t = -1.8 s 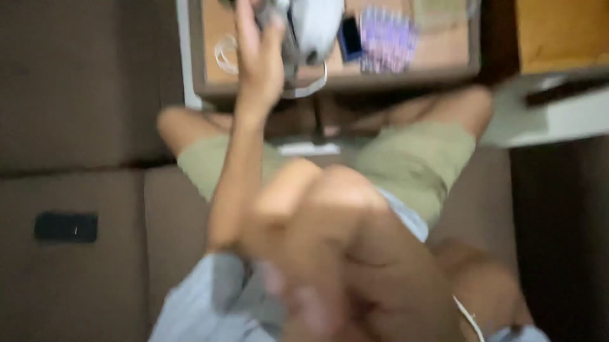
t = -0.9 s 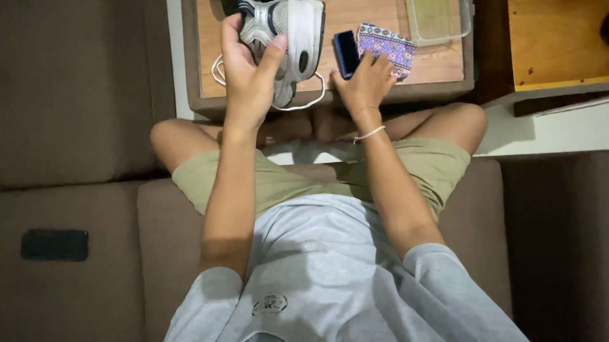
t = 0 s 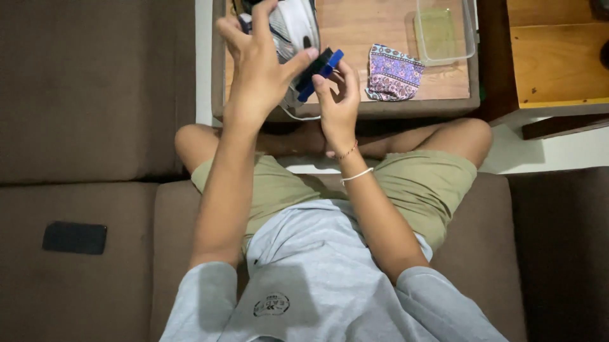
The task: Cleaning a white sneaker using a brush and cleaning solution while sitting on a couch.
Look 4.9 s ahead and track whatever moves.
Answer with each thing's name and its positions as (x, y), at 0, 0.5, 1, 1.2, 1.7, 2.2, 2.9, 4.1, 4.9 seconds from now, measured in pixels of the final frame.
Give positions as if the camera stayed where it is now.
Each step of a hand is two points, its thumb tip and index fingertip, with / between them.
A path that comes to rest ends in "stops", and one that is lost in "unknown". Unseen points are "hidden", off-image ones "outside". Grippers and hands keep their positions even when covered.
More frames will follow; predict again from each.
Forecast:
white and grey sneaker: (288, 38) (283, 43) (324, 82) (330, 75) (324, 88) (335, 93) (339, 98) (332, 87) (333, 83)
blue shoe brush: (320, 74) (316, 75) (385, 73) (334, 104) (360, 96) (395, 96) (406, 96) (384, 82) (415, 65)
left hand: (311, 52)/(275, 6) (300, 53)/(259, 8) (289, 91)/(266, 84) (285, 92)/(261, 96) (286, 111)/(261, 98) (284, 115)/(267, 101) (286, 115)/(268, 101) (263, 111)/(288, 110) (265, 112)/(295, 117)
right hand: (318, 76)/(330, 58) (315, 75)/(330, 53) (363, 80)/(392, 54) (324, 105)/(346, 78) (345, 106)/(369, 71) (375, 105)/(405, 74) (380, 100)/(405, 77) (370, 92)/(384, 68) (395, 79)/(423, 56)

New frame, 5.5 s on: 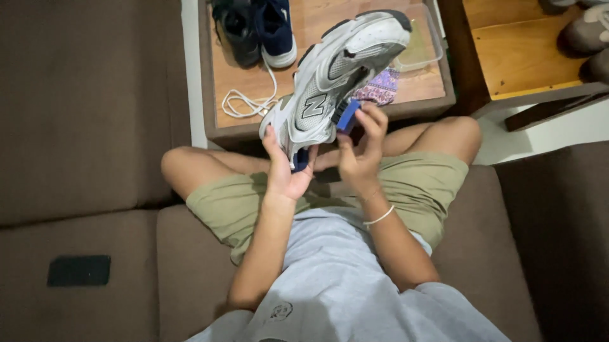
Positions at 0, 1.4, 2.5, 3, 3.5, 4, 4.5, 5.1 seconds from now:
white and grey sneaker: (331, 84) (308, 104) (276, 49) (297, 34) (305, 38) (323, 55) (313, 55) (333, 28)
blue shoe brush: (346, 117) (348, 91) (309, 29) (364, 29) (341, 50) (390, 43) (425, 32) (379, 25)
left hand: (264, 122)/(297, 124) (298, 138)/(256, 125) (240, 81)/(217, 63) (263, 63)/(231, 42) (268, 67)/(233, 46) (241, 69)/(248, 51) (234, 65)/(255, 55) (275, 71)/(309, 86)
right hand: (341, 126)/(359, 106) (335, 105)/(337, 83) (305, 39)/outside (344, 40)/(358, 8) (327, 58)/(336, 28) (381, 56)/(399, 29) (409, 42)/(434, 17) (375, 41)/(394, 15)

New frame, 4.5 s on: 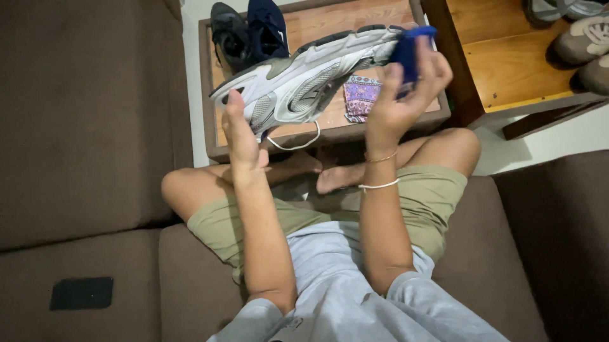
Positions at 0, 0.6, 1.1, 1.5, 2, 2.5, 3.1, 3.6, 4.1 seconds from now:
white and grey sneaker: (306, 78) (326, 50) (323, 60) (346, 77) (339, 88) (343, 88) (333, 101) (319, 106) (313, 111)
blue shoe brush: (411, 57) (367, 50) (366, 37) (429, 43) (415, 64) (449, 61) (406, 67) (333, 120) (353, 88)
left hand: (231, 91)/(251, 79) (271, 92)/(305, 104) (278, 103)/(325, 115) (290, 115)/(314, 125) (279, 119)/(302, 121) (319, 168)/(281, 141) (305, 150)/(296, 152) (281, 147)/(275, 160) (285, 161)/(278, 172)
right hand: (397, 66)/(419, 43) (365, 65)/(381, 41) (368, 61)/(380, 33) (426, 60)/(454, 31) (388, 70)/(437, 46) (419, 63)/(471, 50) (408, 65)/(429, 43) (334, 130)/(329, 101) (347, 106)/(342, 80)

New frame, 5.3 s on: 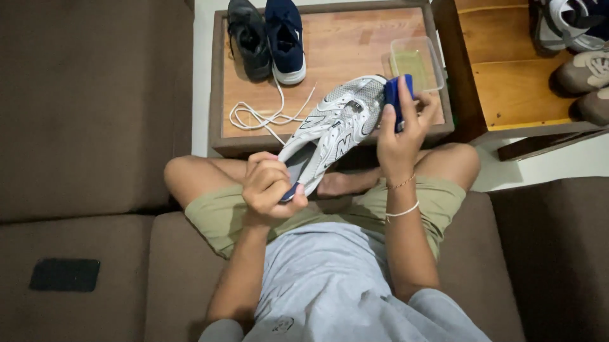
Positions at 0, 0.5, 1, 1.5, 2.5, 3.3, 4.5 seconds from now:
white and grey sneaker: (335, 128) (340, 121) (339, 115) (341, 121) (332, 117) (351, 129) (335, 114)
blue shoe brush: (398, 101) (351, 149) (339, 164) (374, 135) (389, 94) (421, 82) (345, 122)
left hand: (302, 184)/(287, 194) (296, 181)/(293, 191) (294, 181)/(294, 190) (302, 184)/(301, 193) (286, 181)/(284, 192) (316, 193)/(300, 206) (283, 157)/(282, 176)
right hand: (383, 113)/(389, 86) (341, 166)/(351, 142) (334, 176)/(334, 151) (360, 150)/(368, 124) (380, 112)/(383, 86) (414, 93)/(420, 65) (334, 136)/(330, 112)

